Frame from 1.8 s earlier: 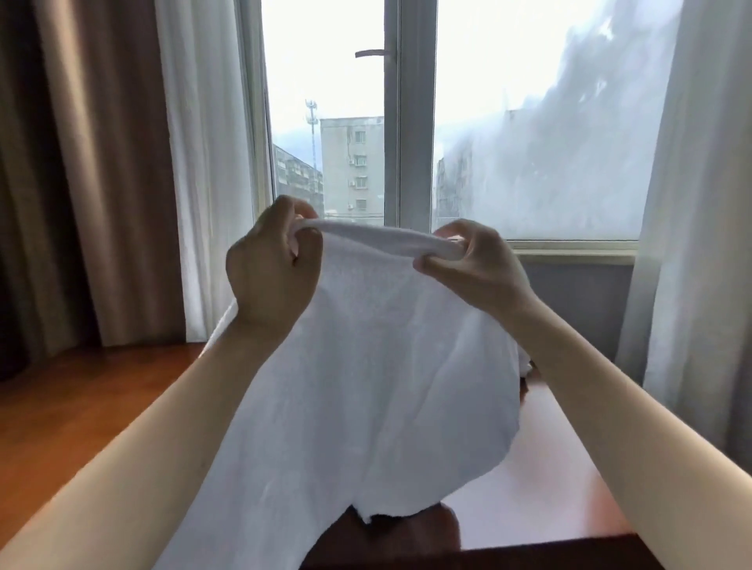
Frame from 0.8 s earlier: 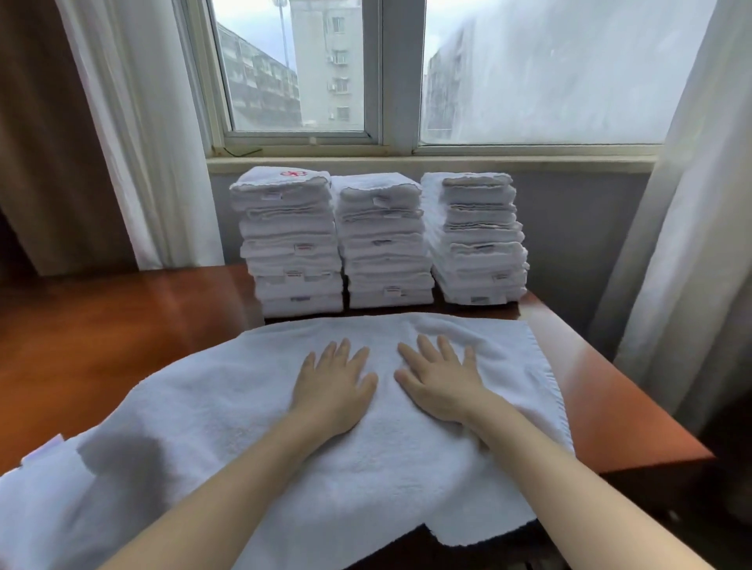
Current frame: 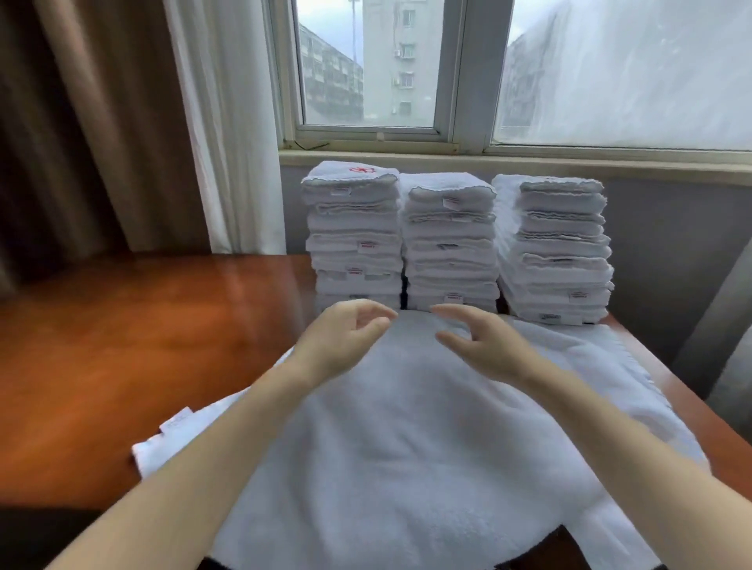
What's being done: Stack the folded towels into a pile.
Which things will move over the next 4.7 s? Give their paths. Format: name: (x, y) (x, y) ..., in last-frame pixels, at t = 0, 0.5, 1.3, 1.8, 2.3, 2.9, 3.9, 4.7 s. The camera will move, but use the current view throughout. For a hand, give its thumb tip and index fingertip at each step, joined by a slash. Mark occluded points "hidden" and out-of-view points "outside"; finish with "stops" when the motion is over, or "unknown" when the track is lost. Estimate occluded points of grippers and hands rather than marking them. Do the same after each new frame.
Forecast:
white towel with red flower logo: (411, 441) (375, 436) (331, 402) (327, 403) (275, 378) (337, 419) (348, 412) (339, 401)
left hand: (385, 321)/(397, 318) (262, 384)/(249, 398) (152, 270)/(176, 278) (176, 270)/(186, 273) (78, 282)/(74, 273) (281, 361)/(291, 347) (379, 354)/(378, 331) (402, 430)/(392, 428)
right hand: (437, 333)/(430, 307) (258, 338)/(252, 348) (253, 255)/(248, 257) (229, 265)/(216, 269) (196, 218)/(178, 215) (328, 326)/(304, 326) (415, 353)/(414, 334) (521, 471)/(503, 448)

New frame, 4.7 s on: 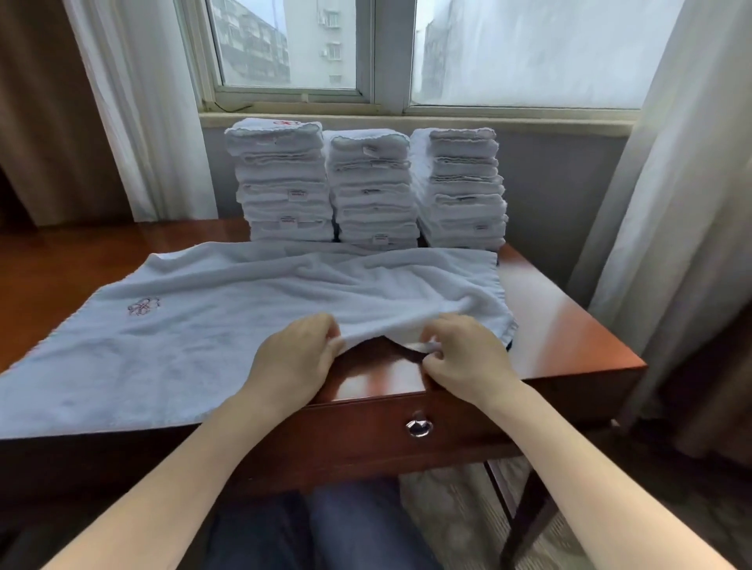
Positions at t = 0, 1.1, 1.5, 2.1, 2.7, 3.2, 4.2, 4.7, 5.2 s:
white towel with red flower logo: (282, 311) (330, 307) (298, 298) (328, 318) (383, 305) (337, 328) (322, 331) (312, 328) (340, 322)
left hand: (340, 333)/(332, 334) (366, 248)/(353, 249) (361, 283)/(369, 280) (402, 303)/(401, 297) (267, 317)/(269, 309) (178, 413)/(161, 368) (134, 415)/(113, 385) (20, 341)/(14, 373) (163, 327)/(168, 316)
right hand: (437, 352)/(424, 340) (509, 262)/(506, 257) (453, 297)/(449, 282) (486, 305)/(487, 288) (306, 341)/(287, 305) (208, 357)/(196, 348) (192, 332)/(179, 312) (160, 331)/(164, 330) (244, 304)/(239, 312)

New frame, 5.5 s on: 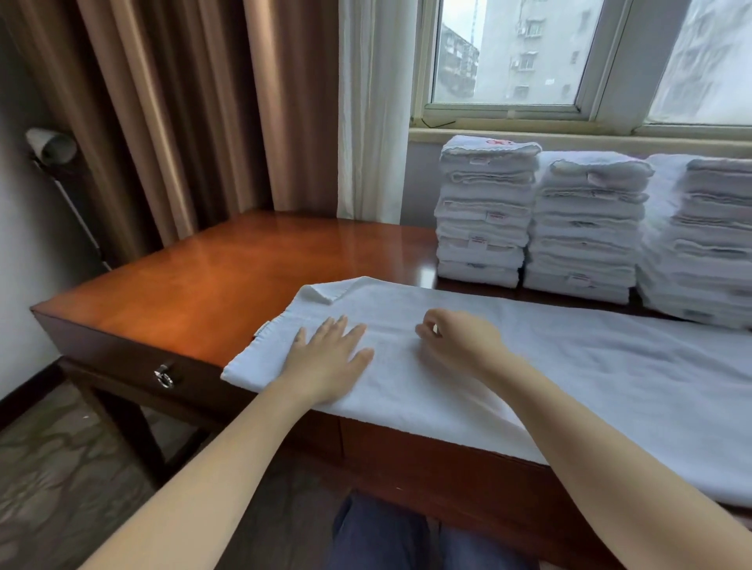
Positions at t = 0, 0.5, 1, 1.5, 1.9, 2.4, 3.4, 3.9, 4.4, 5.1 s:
white towel with red flower logo: (535, 370) (544, 374) (468, 371) (470, 372) (491, 381) (476, 376) (431, 371) (461, 365) (504, 351) (550, 350)
left hand: (366, 346)/(362, 319) (423, 347)/(411, 318) (405, 330)/(383, 303) (449, 299)/(442, 282) (510, 300)/(521, 289) (513, 301)/(502, 295) (537, 388)/(504, 398) (562, 382)/(572, 357) (612, 370)/(615, 357) (405, 292)/(417, 269)
right hand: (424, 321)/(433, 336) (443, 320)/(456, 336) (461, 321)/(461, 312) (556, 303)/(549, 294) (620, 319)/(602, 306) (658, 315)/(652, 307) (689, 411)/(723, 438) (625, 388)/(623, 359) (678, 377)/(672, 350) (452, 306)/(450, 282)

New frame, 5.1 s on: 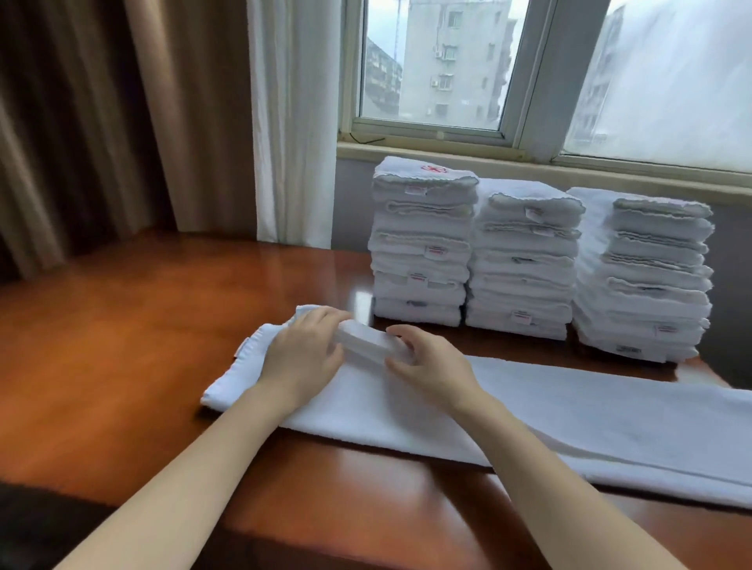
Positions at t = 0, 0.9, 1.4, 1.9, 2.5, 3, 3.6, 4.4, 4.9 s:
white towel with red flower logo: (499, 405) (446, 402) (446, 401) (440, 397) (448, 400) (450, 402) (453, 399) (412, 395) (441, 395)
left hand: (336, 343)/(349, 313) (280, 313)/(296, 303) (249, 295)/(269, 290) (262, 328)/(265, 309) (311, 336)/(316, 320) (365, 356)/(359, 330) (441, 389)/(437, 354) (614, 436)/(614, 400) (672, 389)/(629, 377)
right hand: (391, 358)/(387, 327) (342, 307)/(336, 306) (301, 307)/(306, 321) (292, 347)/(277, 348) (336, 342)/(326, 336) (441, 369)/(435, 373) (481, 392)/(485, 361) (669, 420)/(685, 405) (671, 389)/(679, 336)

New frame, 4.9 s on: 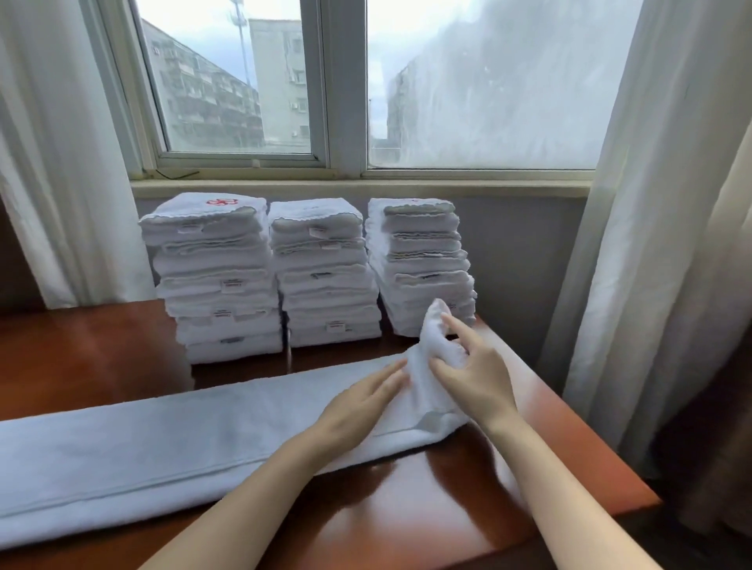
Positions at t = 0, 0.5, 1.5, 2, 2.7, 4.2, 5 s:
white towel with red flower logo: (235, 435) (180, 450) (130, 459) (165, 454) (177, 453) (273, 425) (273, 430)
left hand: (413, 365)/(413, 358) (255, 353)/(273, 340) (239, 416)/(234, 380) (26, 447)/(22, 421) outside (272, 400)/(268, 368) (269, 412)/(262, 370)
right hand: (438, 360)/(436, 314) (293, 344)/(271, 316) (258, 411)/(275, 370) (135, 443)/(152, 394) outside (331, 344)/(348, 307) (303, 386)/(308, 374)

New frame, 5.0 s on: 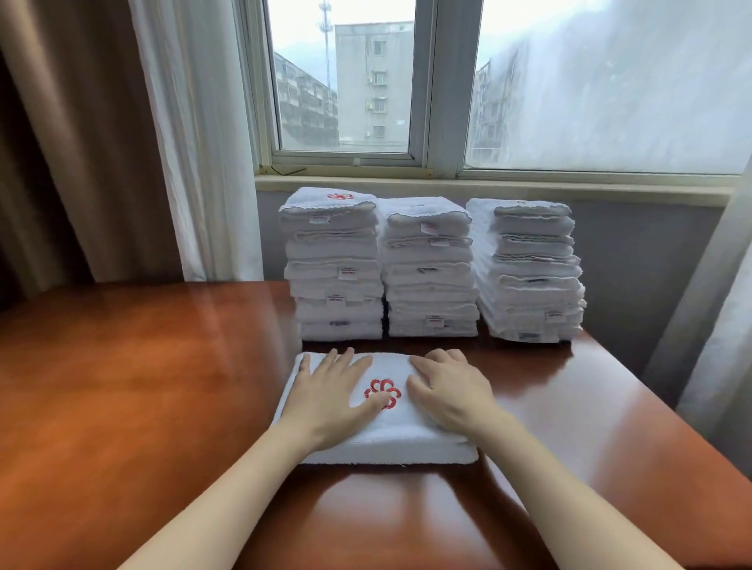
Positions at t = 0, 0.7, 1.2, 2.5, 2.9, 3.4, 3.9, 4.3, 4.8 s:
white towel with red flower logo: (382, 409) (361, 438) (355, 455) (401, 221) (437, 110) (433, 113) (426, 185) (421, 200) (423, 196)
left hand: (384, 392)/(371, 353) (323, 410)/(283, 366) (312, 481)/(322, 411) (348, 240)/(365, 176) (391, 116)/(404, 76) (393, 118)/(397, 99) (392, 188)/(393, 174) (388, 204)/(387, 194) (392, 198)/(391, 200)
right hand: (411, 372)/(412, 363) (398, 428)/(410, 365) (400, 465)/(386, 394) (453, 260)/(441, 187) (485, 135)/(469, 87) (476, 112)/(458, 89) (465, 181)/(444, 172) (461, 201)/(440, 188) (456, 204)/(445, 194)

